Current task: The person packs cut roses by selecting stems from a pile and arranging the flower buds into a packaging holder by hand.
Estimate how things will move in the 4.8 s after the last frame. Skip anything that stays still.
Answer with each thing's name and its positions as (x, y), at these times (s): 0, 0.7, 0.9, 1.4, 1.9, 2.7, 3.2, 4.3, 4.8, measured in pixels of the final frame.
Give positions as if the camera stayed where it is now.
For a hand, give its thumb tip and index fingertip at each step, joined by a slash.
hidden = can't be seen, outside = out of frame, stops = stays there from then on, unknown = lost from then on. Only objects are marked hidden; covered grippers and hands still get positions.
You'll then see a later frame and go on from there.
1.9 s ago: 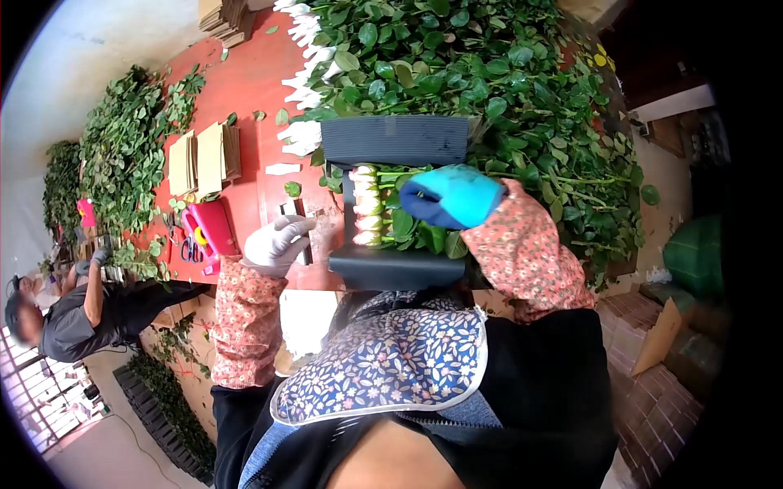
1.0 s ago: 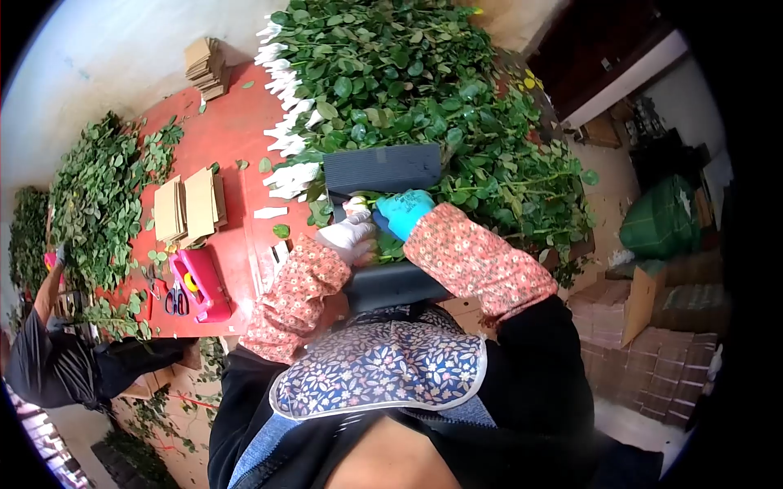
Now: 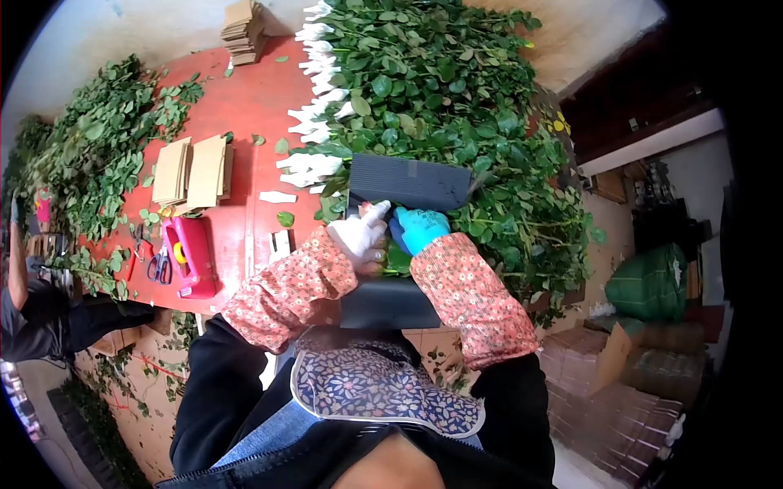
black corrugated wrapping sheet: (401, 244) (406, 254) (404, 261) (403, 251) (400, 236) (391, 240) stops
brown cardboard square: (207, 172) (207, 172) (207, 172) (207, 172) (207, 172) (203, 171) (325, 215) (369, 255) (375, 250)
left hand: (375, 254)/(383, 225) (385, 242)/(385, 220) (376, 251)/(380, 221) (352, 222)/(359, 212) (377, 289)/(381, 262) (207, 197)/(200, 180) (302, 257)/(297, 242) (341, 259)/(332, 253) (368, 269)/(374, 227)
right hand: (395, 221)/(400, 218) (426, 325)/(451, 295) (427, 322)/(460, 292) (462, 240)/(466, 227) (428, 248)/(433, 228) (386, 257)/(382, 223) (396, 258)/(389, 227) (374, 277)/(363, 234) (381, 273)/(375, 234)

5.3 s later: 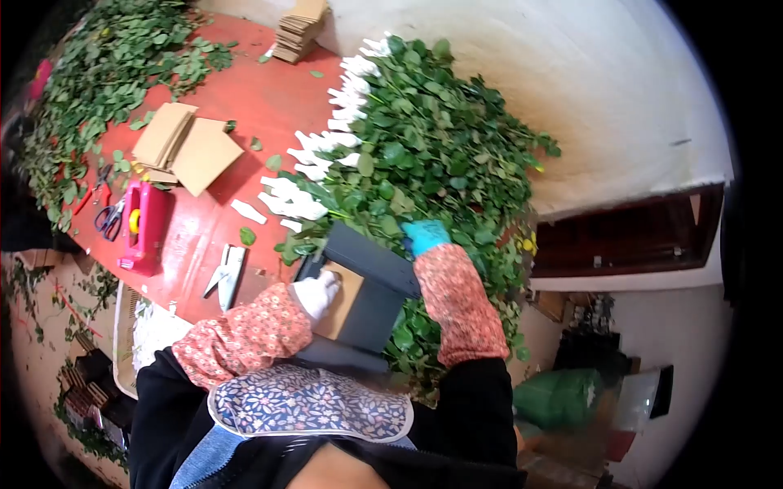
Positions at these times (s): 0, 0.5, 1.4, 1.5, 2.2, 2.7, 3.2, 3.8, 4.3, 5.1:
leafy rose with white bud sleeve: hidden hidden (400, 240) (404, 228) (443, 328) (392, 353) (385, 349) (391, 346) stops
leafy rose with white bud sleeve: hidden hidden hidden hidden hidden hidden hidden hidden (381, 244) (440, 260)
left hand: (324, 311)/(338, 282) (327, 309)/(335, 279) (322, 311)/(330, 282) (321, 310)/(332, 282) (322, 295)/(339, 288) (321, 309)/(340, 288) (322, 326)/(336, 288) stops
right hand: (408, 241)/(406, 231) (463, 221)/(456, 202) (405, 243)/(403, 236) (412, 233)/(411, 232) (474, 339)/(472, 320) (415, 366)/(411, 356) (407, 365)/(400, 353) (408, 191)/(412, 179) (386, 258)/(384, 249) (470, 270)/(465, 250)

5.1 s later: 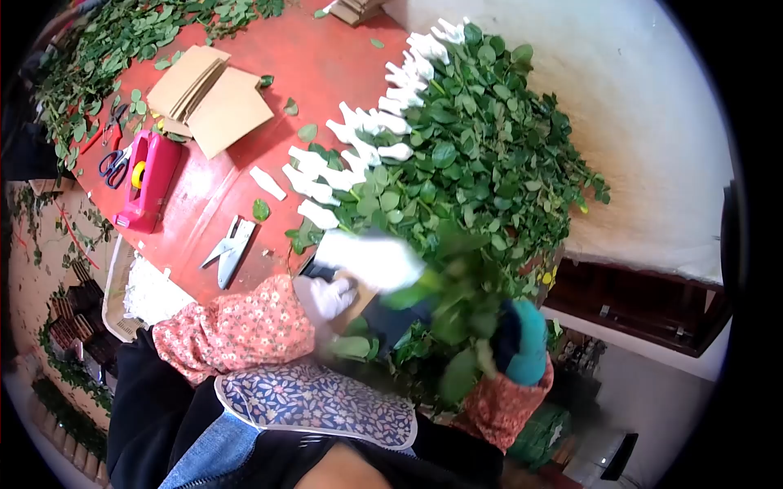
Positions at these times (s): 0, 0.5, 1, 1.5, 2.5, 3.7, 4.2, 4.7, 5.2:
leafy rose with white bud sleeve: (471, 302) (417, 353) (408, 363) (403, 353) (403, 353) (403, 353) (403, 353) hidden hidden
leafy rose with white bud sleeve: hidden hidden hidden hidden (454, 181) (515, 184) (465, 303) (403, 338) (399, 343)
left hand: (328, 335)/(353, 298) (321, 337)/(351, 274) (333, 333)/(349, 323) (330, 332)/(347, 322) (332, 329)/(347, 323) (330, 330)/(345, 322) (332, 321)/(340, 316) (346, 323)/(356, 308) (341, 326)/(350, 317)
right hand: (497, 322)/(501, 303) (435, 356)/(430, 357) (407, 369)/(409, 357) (497, 169)/(513, 146) (450, 194)/(461, 174) (524, 197)/(516, 183) (482, 318)/(483, 306) (401, 347)/(403, 338) (463, 183)/(471, 169)

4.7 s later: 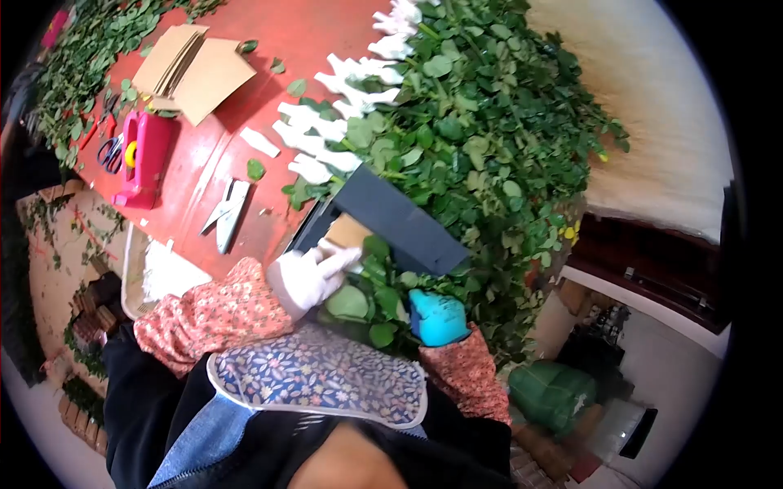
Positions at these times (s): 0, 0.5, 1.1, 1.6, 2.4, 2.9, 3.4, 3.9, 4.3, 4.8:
leafy rose with white bud sleeve: hidden (481, 118) (481, 118) (475, 122) (464, 163) (464, 165) (486, 174) (474, 144) stops
left hand: (339, 280)/(349, 262) (336, 284)/(346, 274) (331, 284)/(337, 278) (338, 288)/(352, 273) (337, 284)/(354, 266) (341, 282)/(354, 265) (331, 288)/(346, 282) (333, 293)/(348, 282) (340, 290)/(354, 278) (329, 281)/(339, 282)
right hand: (410, 308)/(412, 298) (468, 124)/(476, 109) (440, 188)/(443, 178) (470, 132)/(470, 124) (470, 175)/(469, 162) (460, 178)/(459, 158) (491, 184)/(490, 172) (495, 129)/(495, 120) (506, 73)/(522, 75) (484, 120)/(484, 103)

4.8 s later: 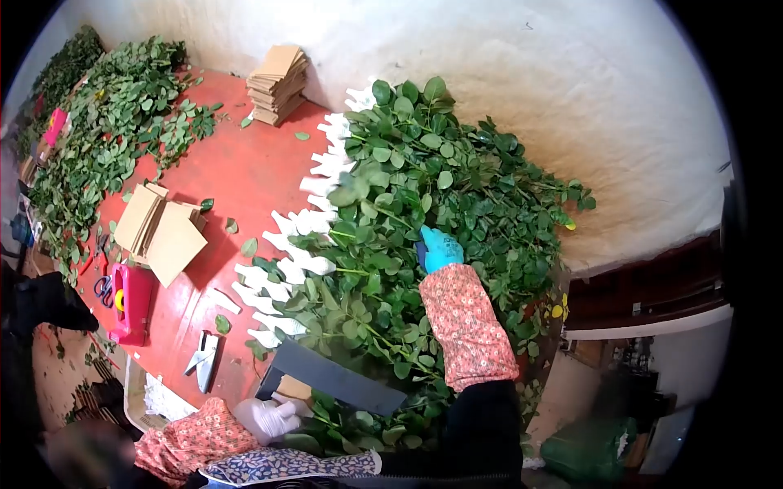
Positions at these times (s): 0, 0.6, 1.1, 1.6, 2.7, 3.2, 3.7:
leafy rose with white bud sleeve: hidden hidden hidden hidden hidden (463, 256) (548, 199)
bunch of white-sleeved roses: (453, 144) (453, 144) (462, 146) (453, 185) (441, 222) (443, 235) (435, 219)
right hand: (425, 247)/(423, 228) (413, 248)/(419, 232) (444, 145)/(459, 133) (449, 202)/(451, 194) (464, 229)/(464, 212) (473, 268)/(471, 248) (572, 242)/(575, 227)

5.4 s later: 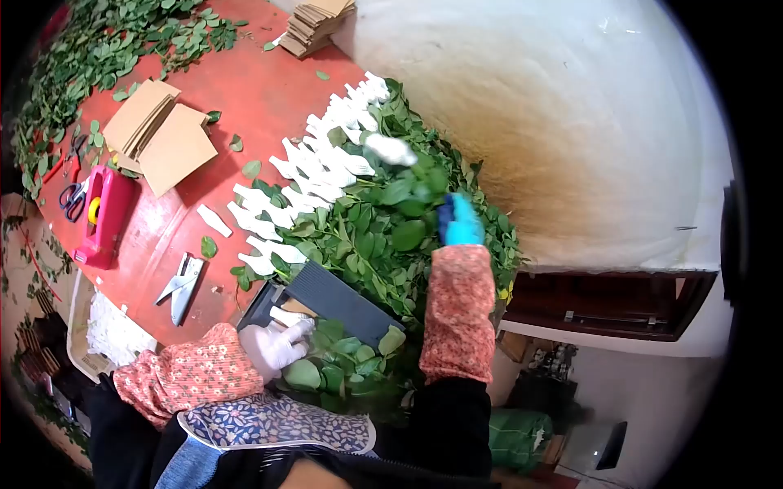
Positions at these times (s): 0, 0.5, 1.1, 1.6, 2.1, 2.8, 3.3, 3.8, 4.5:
leafy rose with white bud sleeve: (436, 198) (489, 300) (357, 340) (368, 352) (363, 348) stops
bunch of white-sleeved roses: (416, 165) (416, 165) (416, 165) (416, 165) (416, 165) (423, 183) (450, 142) (460, 168) (460, 168)
left hand: (280, 368)/(307, 347) (282, 358)/(308, 343) (280, 363)/(301, 343) (281, 366)/(306, 345) (298, 367)/(324, 351) (306, 343)/(322, 334) (306, 343)/(319, 335) (296, 358)/(318, 342) (296, 337)/(317, 332)
right hand: (451, 199)/(447, 201) (487, 322)/(498, 307) (366, 354)/(368, 349) (386, 359)/(393, 347) (378, 356)/(381, 337) (406, 207)/(408, 204) (434, 148)/(433, 144) (428, 201)/(421, 188) (326, 357)/(336, 334)

